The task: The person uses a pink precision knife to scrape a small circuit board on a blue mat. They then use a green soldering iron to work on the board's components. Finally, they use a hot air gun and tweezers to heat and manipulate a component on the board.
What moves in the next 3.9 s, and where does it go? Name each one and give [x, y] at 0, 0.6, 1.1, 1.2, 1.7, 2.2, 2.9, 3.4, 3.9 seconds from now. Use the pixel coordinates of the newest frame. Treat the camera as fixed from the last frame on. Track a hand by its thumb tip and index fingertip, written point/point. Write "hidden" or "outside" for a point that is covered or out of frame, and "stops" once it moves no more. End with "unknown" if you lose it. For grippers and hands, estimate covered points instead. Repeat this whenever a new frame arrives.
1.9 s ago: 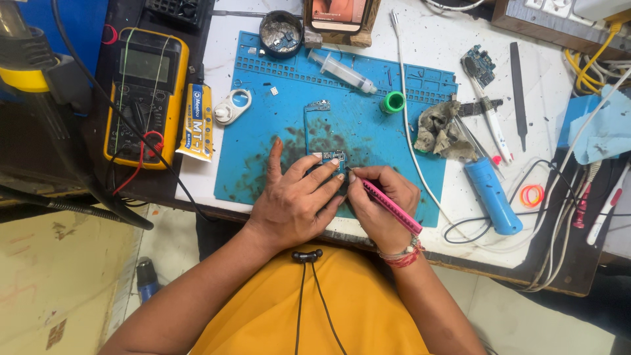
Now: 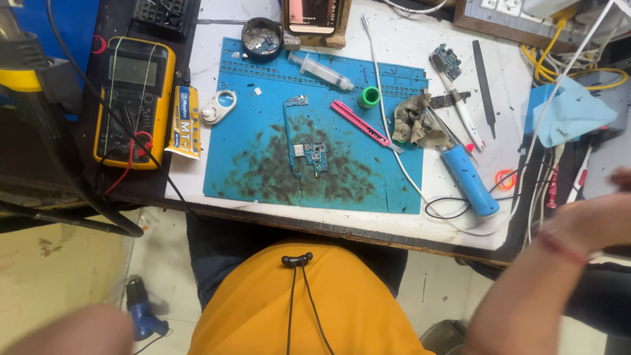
small blue circuit board with a long arm: [308, 153] [308, 153] [308, 153] [308, 153] [314, 149] [319, 148] stops
green soldering iron: hidden [383, 200] [390, 201] [389, 195] [385, 176] [381, 179] stops
left hand: [251, 301]/[228, 273] [273, 328]/[261, 302] [322, 225]/[312, 215] [325, 200]/[318, 188] [326, 186]/[321, 165] stops
right hand: [622, 156]/[630, 159] [385, 212]/[394, 200] [377, 195]/[385, 187] [378, 191]/[383, 184] [375, 168]/[377, 166] [368, 170]/[370, 170] stops

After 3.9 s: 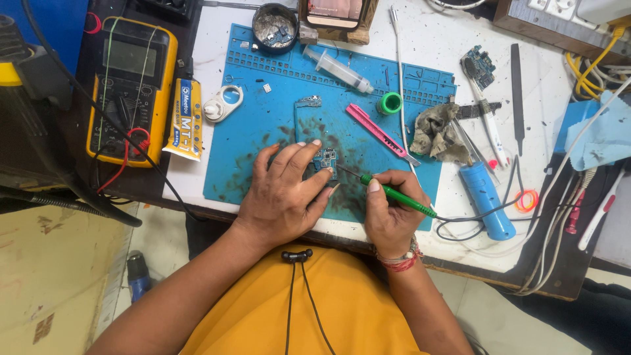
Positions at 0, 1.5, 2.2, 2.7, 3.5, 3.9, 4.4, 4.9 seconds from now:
small blue circuit board with a long arm: [324, 158] [325, 158] [324, 159] [323, 164] [318, 177] [325, 175] [330, 176] [336, 177]
green soldering iron: [388, 190] [388, 190] [388, 189] [403, 188] [414, 181] [404, 181] [418, 182] [422, 185]
left hand: [330, 193]/[328, 172] [331, 194]/[328, 172] [330, 193]/[328, 172] [307, 201]/[315, 147] [321, 203]/[324, 153] [324, 199]/[320, 160] [316, 188]/[333, 150] [329, 193]/[331, 149]
right hand: [375, 179]/[379, 179] [375, 179]/[378, 178] [377, 178]/[380, 177] [392, 177]/[398, 171] [408, 174]/[407, 165] [396, 175]/[397, 165] [411, 174]/[414, 161] [417, 174]/[416, 167]

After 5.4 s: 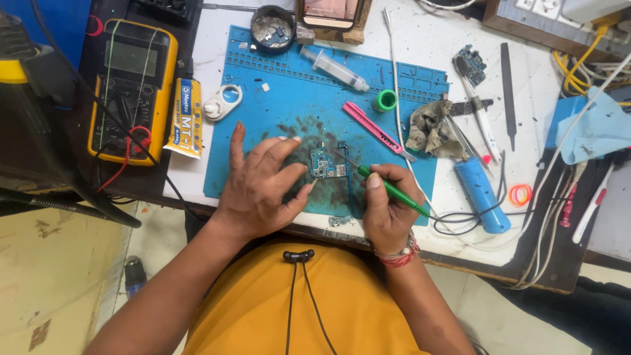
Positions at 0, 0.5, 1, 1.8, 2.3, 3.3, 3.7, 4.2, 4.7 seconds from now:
green soldering iron: [385, 186] [367, 190] [364, 189] stops
right hand: [377, 175]/[377, 170] [353, 176]/[356, 177] stops

